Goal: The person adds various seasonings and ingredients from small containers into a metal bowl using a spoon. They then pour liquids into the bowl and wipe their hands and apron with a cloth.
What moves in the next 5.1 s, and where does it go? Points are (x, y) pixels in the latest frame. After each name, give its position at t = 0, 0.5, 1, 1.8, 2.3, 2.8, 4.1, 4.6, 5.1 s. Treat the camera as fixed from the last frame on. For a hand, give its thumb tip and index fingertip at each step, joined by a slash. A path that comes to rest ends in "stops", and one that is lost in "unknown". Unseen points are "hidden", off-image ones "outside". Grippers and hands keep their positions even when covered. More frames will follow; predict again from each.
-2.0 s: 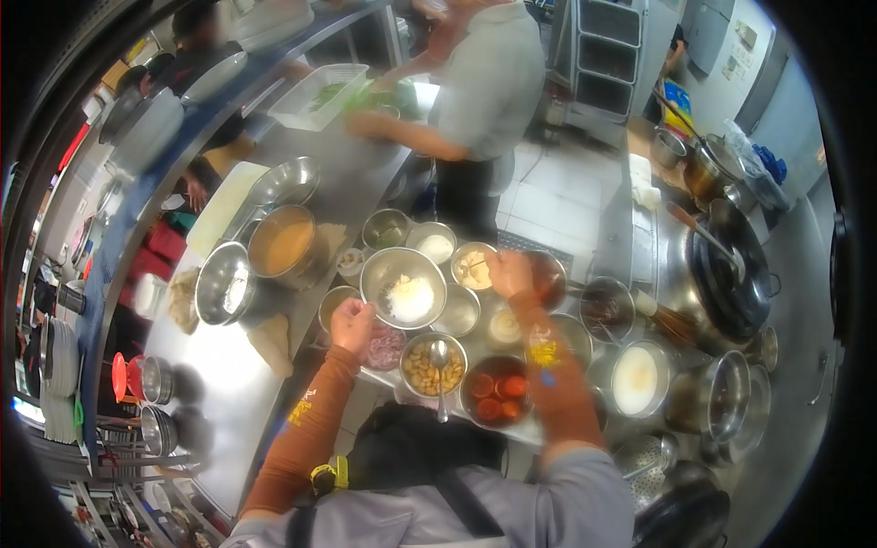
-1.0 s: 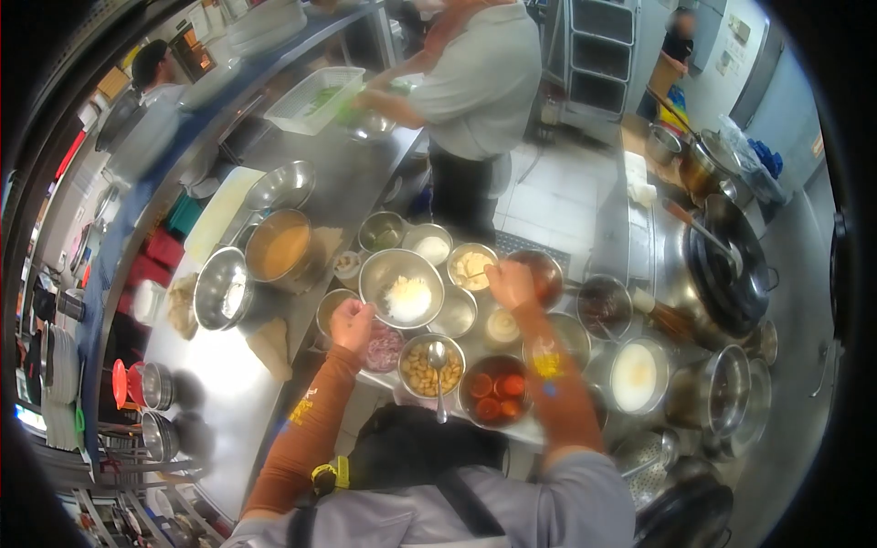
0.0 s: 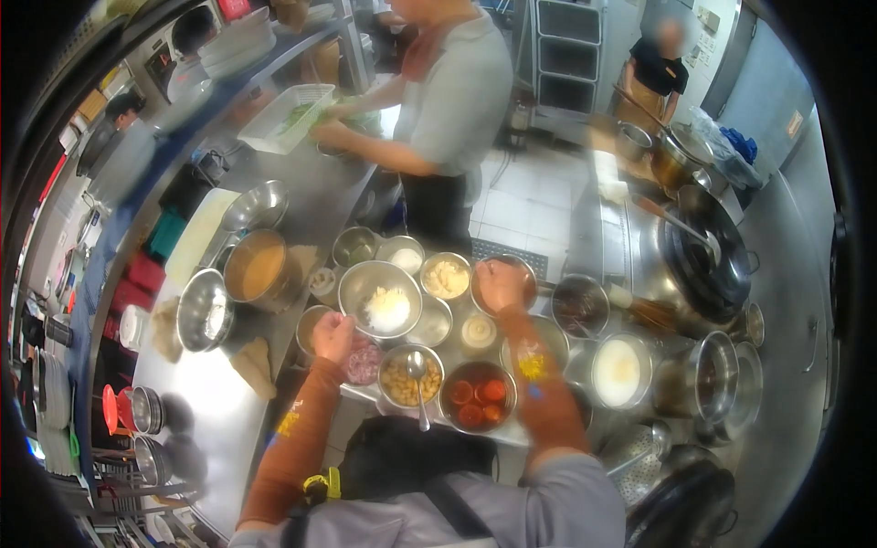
metal seasoning spoon: (454, 270) (459, 279) (454, 276) (445, 270) (451, 285) (450, 283) (436, 272) (448, 271) (450, 270)
right hand: (482, 264)/(486, 275) (486, 268)/(486, 281) (471, 267)/(476, 279) (486, 263)/(484, 278) (467, 273)/(475, 284) (467, 276)/(468, 287) (477, 262)/(480, 273) (459, 268)/(466, 275) (470, 266)/(472, 273)

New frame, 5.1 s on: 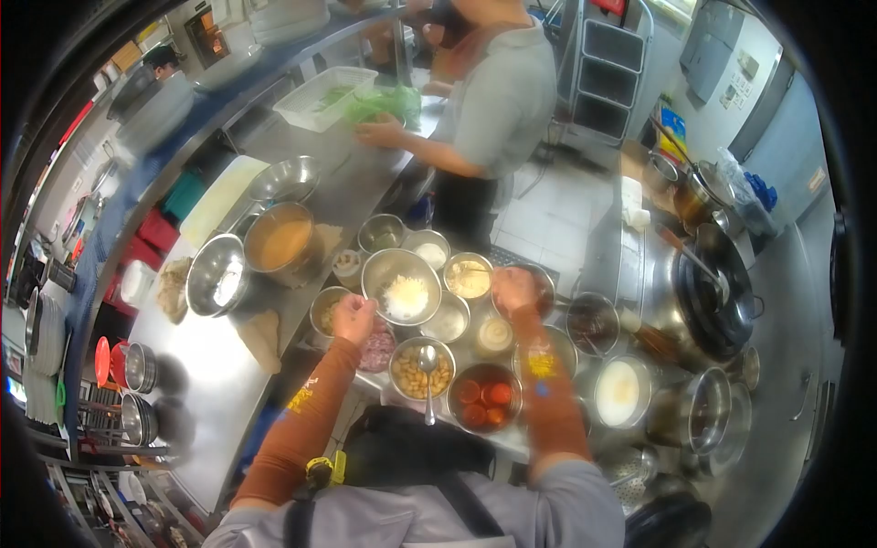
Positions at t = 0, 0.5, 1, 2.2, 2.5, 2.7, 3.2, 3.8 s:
steel mixing bowl of seasonings: (401, 286) (399, 288) (402, 286) (395, 288) (399, 287) (393, 287) (275, 349) (200, 392)
metal seasoning spoon: (477, 270) (476, 286) (477, 268) (474, 285) (461, 270) (442, 278) hidden hidden
left hand: (373, 300)/(370, 306) (371, 301)/(367, 308) (374, 299)/(368, 304) (368, 302)/(364, 306) (372, 302)/(368, 307) (363, 308)/(361, 312) (252, 375)/(253, 382) (193, 418)/(195, 420)
right hand: (497, 269)/(497, 276) (497, 281)/(496, 290) (495, 269)/(499, 275) (501, 283)/(499, 295) (498, 276)/(497, 287) (478, 278)/(479, 279) (487, 282)/(495, 287) (452, 298)/(466, 307)

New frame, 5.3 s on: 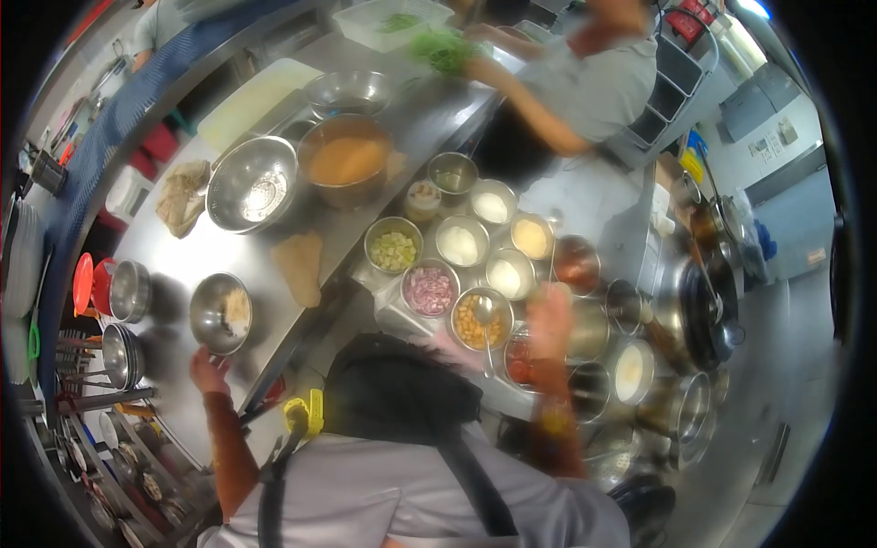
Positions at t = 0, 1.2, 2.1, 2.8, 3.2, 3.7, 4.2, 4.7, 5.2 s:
metal seasoning spoon: hidden hidden hidden (193, 319) (198, 317) (215, 311) (185, 310) (200, 297) (204, 303)
small steel container of white powder: (508, 274) (511, 276) (217, 281) (188, 293) (196, 285) (197, 279) (192, 274) (194, 269) (203, 266)
left hand: (201, 345)/(204, 346) (494, 267)/(490, 269) (195, 325)/(197, 324) (169, 331)/(169, 332) (173, 322)/(174, 325) (174, 315)/(175, 322) (166, 313)/(166, 319) (169, 316)/(168, 315) (174, 314)/(173, 313)
right hand: (542, 297)/(536, 300) (586, 331)/(577, 332) (407, 304)/(401, 284) (215, 322)/(199, 314) (226, 326)/(214, 318) (227, 305)/(226, 302) (217, 323)/(202, 317) (232, 308)/(217, 301) (234, 310)/(215, 307)

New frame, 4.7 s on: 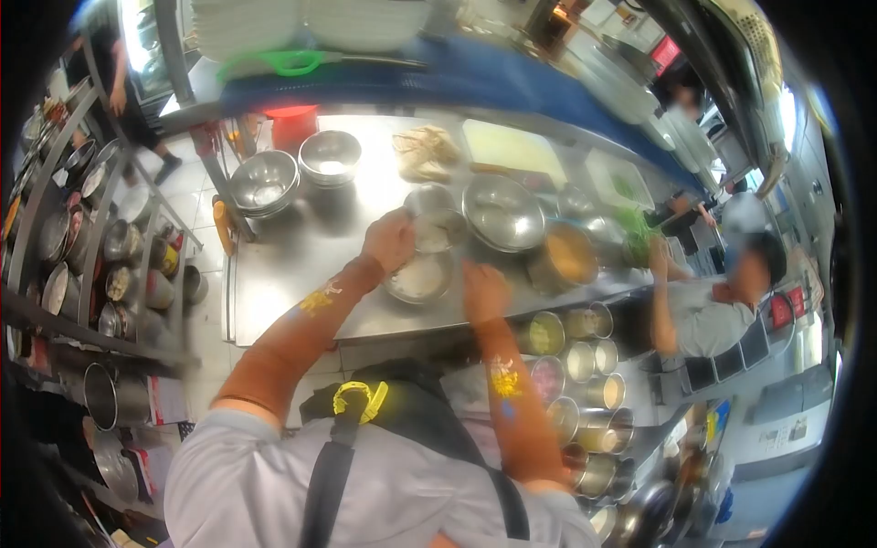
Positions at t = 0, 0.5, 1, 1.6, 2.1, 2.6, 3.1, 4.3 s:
metal seasoning spoon: (451, 247) (444, 252) (445, 255) (439, 261) (448, 281) (578, 366) hidden hidden
small steel container of white powder: (433, 218) (436, 221) (435, 222) (434, 220) (412, 209) (526, 280) (597, 404) (589, 402)
left hand: (410, 227)/(407, 224) (410, 230)/(406, 227) (410, 231)/(404, 233) (408, 231)/(404, 228) (386, 214)/(381, 213) (511, 275)/(503, 280) (597, 393)/(598, 383) (391, 289)/(389, 290)
right hand: (469, 279)/(464, 264) (463, 281)/(454, 264) (460, 287)/(452, 272) (452, 293)/(449, 280) (453, 303)/(450, 292) (577, 400)/(582, 391) (633, 470)/(635, 465) (624, 435)/(626, 437)

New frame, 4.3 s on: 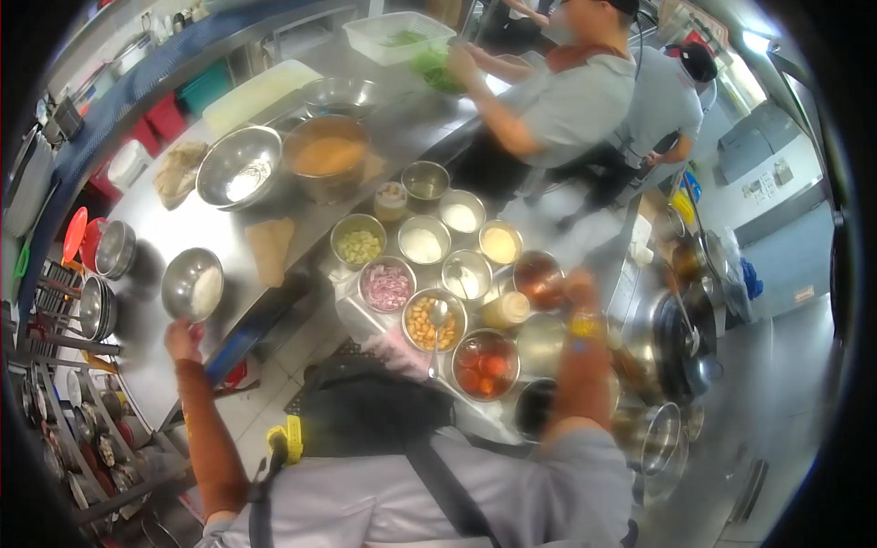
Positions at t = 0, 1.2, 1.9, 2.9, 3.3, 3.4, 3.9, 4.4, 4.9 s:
steel mixing bowl of seasonings: (193, 285) (452, 257) (464, 259) (205, 322) (148, 385) (146, 387) (136, 386) (128, 368) (128, 368)
steel pot of dark liquid: (582, 307) (556, 227) (544, 224) hidden hidden hidden hidden hidden hidden
left hand: (184, 316)/(186, 317) (413, 266)/(407, 271) (427, 271)/(419, 276) (192, 364)/(194, 369) (151, 416)/(156, 418) (149, 416)/(154, 418) (138, 417)/(141, 422) (135, 446)/(141, 447) (150, 454)/(149, 466)
right hand: (559, 279)/(565, 279) (600, 223)/(601, 215) (588, 213)/(589, 208) (562, 289)/(566, 286) (516, 250)/(523, 248) (502, 231)/(511, 229) (199, 344)/(206, 332) (123, 441)/(120, 438) (132, 426)/(128, 420)

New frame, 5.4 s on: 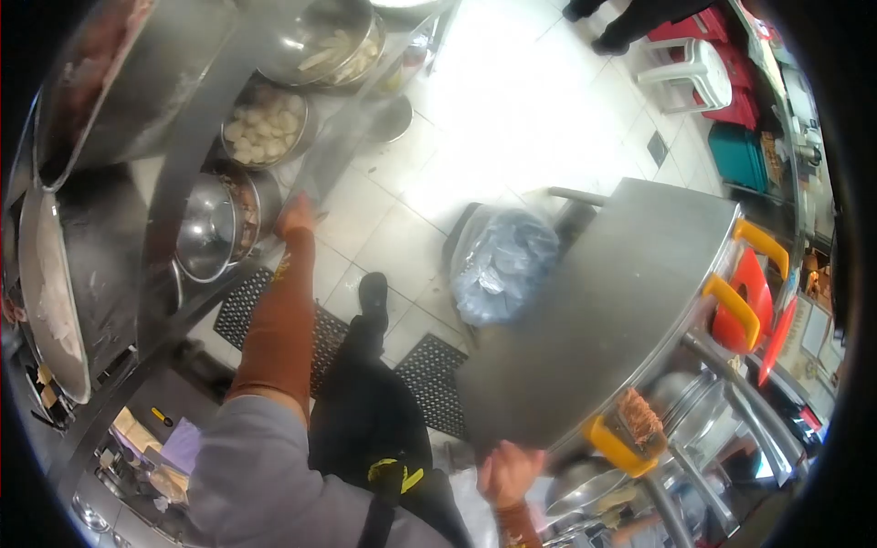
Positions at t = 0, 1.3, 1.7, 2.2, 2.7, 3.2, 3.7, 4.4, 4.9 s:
clear plastic jug with yellow handle: hidden (410, 481) outside outside outside (584, 542) (574, 546) (606, 526) (626, 516)
yellow jug cap: hidden outside outside outside outside outside outside outside (594, 494)
left hand: (306, 190)/(302, 204) outside unknown
right hand: (489, 461)/(495, 454) outside outside outside outside outside outside outside outside

